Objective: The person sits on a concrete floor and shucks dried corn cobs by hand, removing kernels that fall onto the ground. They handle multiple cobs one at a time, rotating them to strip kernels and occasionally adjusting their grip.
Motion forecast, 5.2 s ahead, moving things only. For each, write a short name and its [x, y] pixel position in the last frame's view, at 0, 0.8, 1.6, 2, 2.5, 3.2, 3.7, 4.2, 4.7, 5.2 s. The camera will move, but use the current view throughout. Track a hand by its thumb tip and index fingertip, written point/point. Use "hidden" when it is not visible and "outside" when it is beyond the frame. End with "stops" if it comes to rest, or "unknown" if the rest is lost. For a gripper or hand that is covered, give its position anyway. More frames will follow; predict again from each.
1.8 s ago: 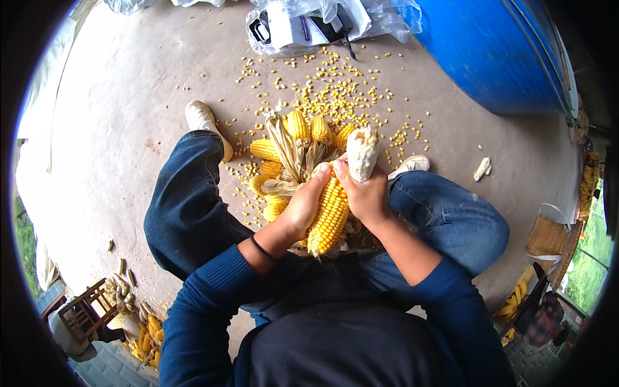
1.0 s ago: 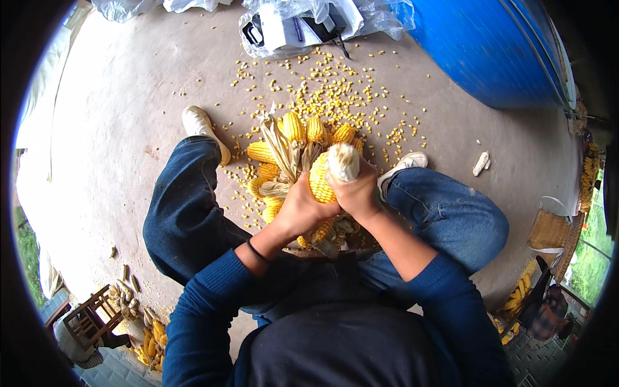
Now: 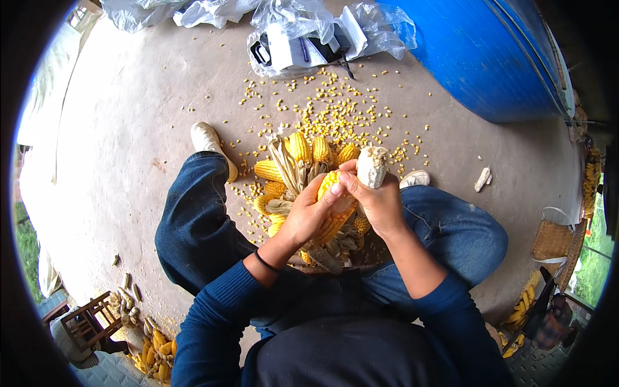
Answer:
yellow ear of corn: [333, 201] [329, 195] [334, 210] [335, 207] [329, 206] [335, 208] [337, 206] [336, 211] [335, 207] [333, 222]
bare white corn cob: [371, 170] [363, 192] [369, 199] [367, 204] [351, 217] [362, 214] [365, 210] [363, 192] [401, 169] [343, 201]
left hand: [340, 185]/[345, 175] [325, 165]/[322, 170] [321, 172]/[338, 170] [317, 179]/[334, 174] [311, 197]/[323, 188] [319, 210]/[321, 205] [314, 202]/[326, 187] [314, 185]/[340, 183] [344, 196]/[343, 190] [344, 240]/[337, 212]
right hand: [344, 178]/[345, 170] [335, 210]/[341, 166] [348, 222]/[340, 181] [345, 225]/[341, 183] [348, 228]/[334, 186] [359, 228]/[341, 186] [356, 226]/[344, 185] [342, 193]/[339, 186] [386, 157]/[380, 149] [332, 213]/[336, 196]

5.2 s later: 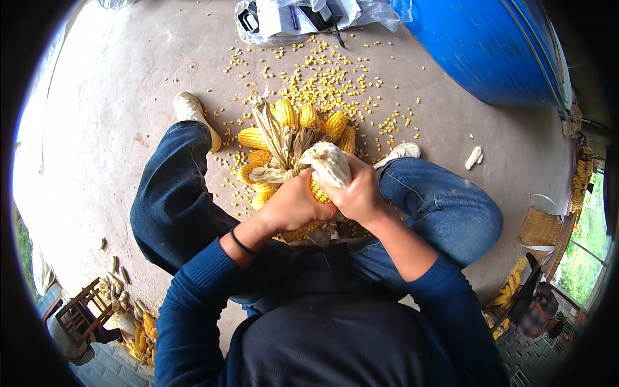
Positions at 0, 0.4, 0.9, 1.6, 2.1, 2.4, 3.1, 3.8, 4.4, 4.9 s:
bare white corn cob: [332, 167] [365, 157] [365, 146] [372, 144] [357, 156] [377, 150] [378, 153] [325, 163] [336, 179] [332, 144]
left hand: [332, 210]/[325, 180] [333, 203]/[309, 170] [343, 202]/[340, 170] [342, 199]/[333, 160] [336, 210]/[329, 173] [342, 217]/[334, 171] [335, 209]/[334, 173] [324, 221]/[308, 193] [328, 219]/[323, 185] [329, 206]/[319, 187]
right hand: [319, 179]/[324, 162] [348, 150]/[339, 145] [339, 153]/[340, 151] [354, 137]/[348, 140] [338, 156]/[336, 160] [350, 162]/[348, 155] [352, 166]/[353, 160] [310, 174]/[312, 169] [311, 194]/[307, 180] [314, 161]/[315, 157]

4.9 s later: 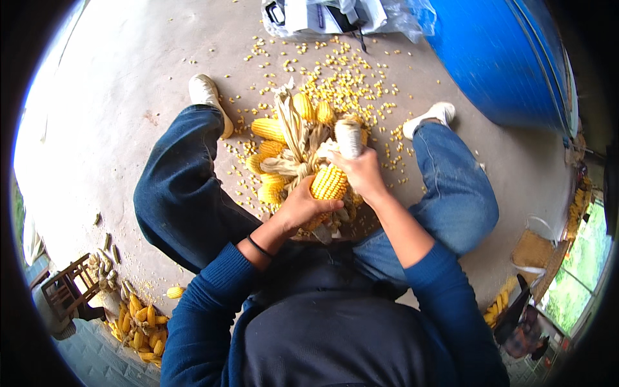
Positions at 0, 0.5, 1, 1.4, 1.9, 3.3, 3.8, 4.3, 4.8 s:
yellow ear of corn: [328, 186] [321, 177] [323, 157] [321, 149] [327, 150] [326, 170] [331, 163] [328, 167] [332, 160]
bare white corn cob: [349, 141] [340, 149] [351, 132] [350, 125] [354, 122] [357, 129] [362, 127] [352, 132] [357, 128]
left hand: [341, 202]/[331, 182] [343, 195]/[337, 175] [342, 187]/[340, 162] [338, 174]/[321, 138] [337, 176]/[314, 142] [347, 173]/[337, 161] [351, 176]/[341, 157] [344, 187]/[332, 161] [346, 182]/[325, 155]
right hand: [330, 155]/[331, 152] [321, 160]/[325, 149] [326, 146]/[325, 136] [324, 135]/[326, 125] [327, 129]/[324, 122] [334, 141]/[332, 140] [339, 133]/[340, 129] [333, 142]/[331, 142] [334, 135]/[333, 135]

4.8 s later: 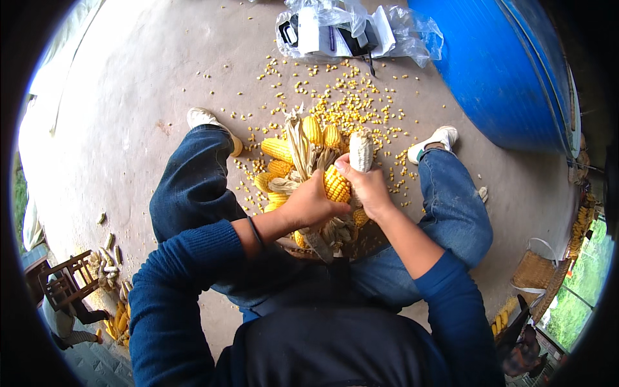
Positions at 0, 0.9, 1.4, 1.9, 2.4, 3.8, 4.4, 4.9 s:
bare white corn cob: [361, 158] [362, 153] [383, 156] [386, 150] [383, 148] [354, 162] [355, 160] [358, 153]
left hand: [348, 208]/[330, 182] [343, 207]/[328, 178] [346, 172]/[338, 166] [353, 182]/[341, 162] [358, 198]/[342, 154] [344, 209]/[332, 172] [339, 207]/[326, 170] [331, 199]/[323, 158]
right hand: [339, 163]/[338, 163] [339, 164]/[339, 159] [358, 159]/[356, 153] [362, 151]/[362, 157] [360, 151]/[362, 157] [340, 173]/[343, 149] [334, 164]/[340, 152] [336, 159]/[337, 151]

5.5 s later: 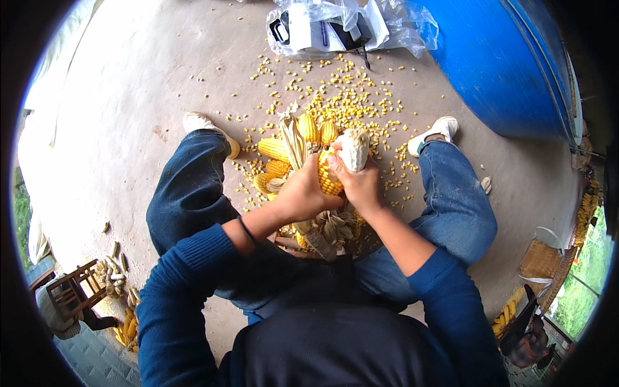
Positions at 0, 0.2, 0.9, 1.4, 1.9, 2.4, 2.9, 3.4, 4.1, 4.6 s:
yellow ear of corn: [329, 172] [328, 163] [345, 170] [343, 163] [344, 159] [346, 164] [352, 148] [363, 123] [350, 115] [353, 119]
bare white corn cob: [355, 152] [371, 152] [388, 137] [393, 136] [389, 134] [393, 138] [401, 116] [414, 97] [398, 95] [399, 100]
left hand: [338, 198]/[325, 159] [333, 188]/[328, 151] [357, 160]/[350, 118] [360, 169]/[353, 134] [361, 165]/[343, 124] [353, 167]/[347, 126] [361, 147]/[357, 104] [370, 119]/[369, 80] [366, 122]/[357, 84] [368, 150]/[354, 78]
right hand: [332, 154]/[336, 141] [348, 153]/[345, 135] [367, 135]/[358, 132] [369, 138]/[362, 123] [361, 140]/[358, 128] [364, 136]/[361, 128] [368, 109]/[370, 122] [388, 81]/[380, 94] [374, 82]/[366, 93] [374, 86]/[364, 95]

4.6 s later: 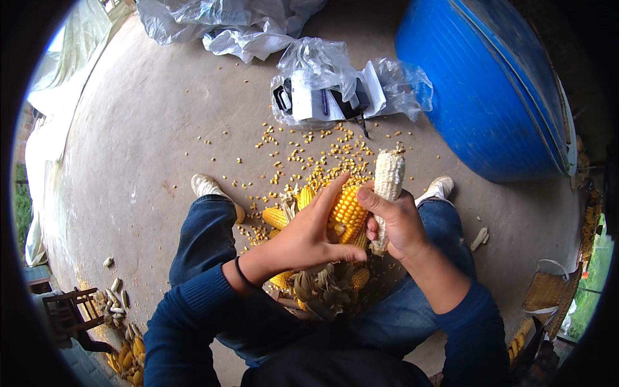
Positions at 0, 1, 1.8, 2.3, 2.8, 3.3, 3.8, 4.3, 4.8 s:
yellow ear of corn: [344, 217] [340, 227] [342, 226] [345, 236] [340, 244] [337, 246] [341, 230] [335, 245] [332, 255]
bare white corn cob: [386, 197] [384, 200] [381, 204] [389, 199] [379, 203] [376, 204] [373, 206] [364, 215] [365, 219]
left hand: [357, 244]/[347, 176] [354, 232]/[352, 187] [355, 235]/[352, 193] [351, 224]/[352, 188] [352, 225]/[350, 200] [349, 227]/[348, 202] [350, 234]/[340, 184] [354, 257]/[340, 190] [351, 273]/[340, 204]
right hand: [363, 188]/[355, 192] [360, 192]/[356, 203] [357, 198]/[355, 209] [364, 191]/[359, 200] [354, 195]/[350, 202] [352, 198]/[349, 203] [347, 210]/[349, 211] [347, 230]/[343, 225] [343, 236]/[343, 234]

